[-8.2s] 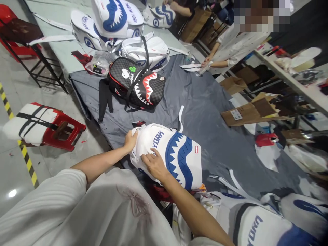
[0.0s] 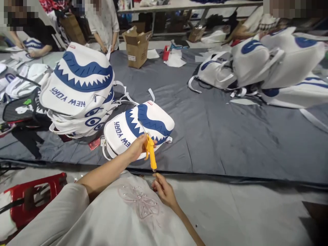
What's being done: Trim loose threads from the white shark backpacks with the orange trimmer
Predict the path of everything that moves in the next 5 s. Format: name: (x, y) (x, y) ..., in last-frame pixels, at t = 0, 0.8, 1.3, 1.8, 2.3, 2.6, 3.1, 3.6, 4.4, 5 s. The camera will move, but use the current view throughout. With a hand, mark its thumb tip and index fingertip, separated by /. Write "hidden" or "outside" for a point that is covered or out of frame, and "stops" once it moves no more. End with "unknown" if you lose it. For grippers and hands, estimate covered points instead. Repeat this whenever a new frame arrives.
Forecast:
orange trimmer tool with metal nozzle: (151, 152) (151, 159) (170, 177) (173, 173) (146, 158) (142, 155) (135, 135) (135, 131) (137, 138) (141, 133)
white New York shark backpack: (139, 130) (138, 131) (138, 130) (141, 131) (135, 134) (135, 133) (134, 133) (133, 133) (137, 132) (134, 131)
left hand: (147, 134)/(149, 137) (119, 163)/(124, 147) (136, 150)/(131, 150) (113, 137)/(118, 138) (125, 146)/(118, 133) (122, 144)/(120, 135) (123, 144)/(122, 136) (122, 139)/(122, 135) (122, 125)/(123, 127) (125, 142)/(121, 131)
right hand: (157, 181)/(154, 175) (150, 160)/(152, 165) (169, 176)/(167, 184) (173, 174)/(168, 179) (147, 160)/(146, 169) (144, 154)/(144, 164) (133, 136)/(139, 141) (133, 134)/(137, 139) (135, 140)/(138, 144) (141, 133)/(142, 140)

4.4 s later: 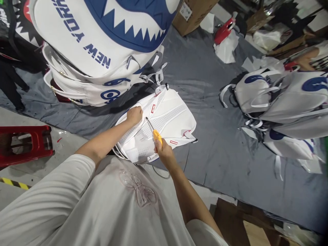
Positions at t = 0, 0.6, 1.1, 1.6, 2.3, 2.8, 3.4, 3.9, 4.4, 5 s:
orange trimmer tool with metal nozzle: (157, 137) (167, 136) (160, 150) (193, 137) (203, 166) (197, 173) (166, 170) (175, 176) (172, 169) (161, 195)
white New York shark backpack: (155, 126) (155, 125) (158, 127) (156, 130) (157, 127) (165, 130) (169, 132) (171, 131) (172, 131) (171, 128)
left hand: (141, 111)/(141, 113) (140, 134)/(139, 119) (125, 123)/(127, 126) (131, 130)/(129, 123) (141, 137)/(143, 140) (170, 153)/(172, 144) (141, 128)/(144, 133) (144, 127)/(153, 133) stops
right hand: (156, 140)/(155, 143) (168, 137)/(164, 142) (167, 139)/(169, 150) (185, 141)/(184, 149) (205, 165)/(204, 176) (199, 172)/(200, 178) (168, 173)/(164, 173) (172, 179)/(175, 183) (169, 174)/(171, 177) (160, 199)/(158, 199)

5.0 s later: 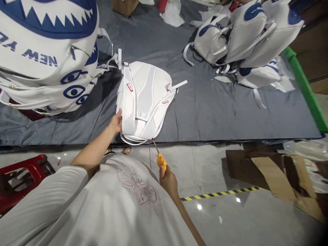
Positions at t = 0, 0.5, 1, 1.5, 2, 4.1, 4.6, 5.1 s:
orange trimmer tool with metal nozzle: (161, 163) (142, 159) (138, 155) (156, 147) (153, 168) hidden (158, 149) (163, 142)
white New York shark backpack: (145, 101) (141, 103) (138, 106) (190, 94) (163, 121) (168, 110) (159, 101) (157, 92)
left hand: (121, 108)/(132, 112) (123, 113)/(126, 115) (138, 135)/(149, 124) (173, 94)/(164, 69) (137, 142)/(142, 133) (173, 107)/(166, 106) (168, 81)/(155, 86) (158, 74)/(145, 85)
right hand: (161, 166)/(161, 168) (141, 163)/(143, 166) (140, 159)/(138, 159) (153, 152)/(153, 148) (153, 171)/(150, 173) unknown

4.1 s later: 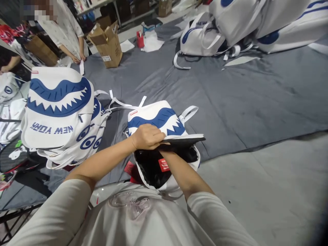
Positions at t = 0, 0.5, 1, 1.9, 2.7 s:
orange trimmer tool with metal nozzle: hidden (176, 184) (180, 173) (186, 155) (168, 149)
white New York shark backpack: (161, 142) (150, 134) (145, 127) (140, 129) (150, 131)
left hand: (164, 139)/(159, 137) (150, 115)/(143, 121) (139, 113)/(133, 124) (141, 117)/(137, 127) (150, 117)/(143, 127)

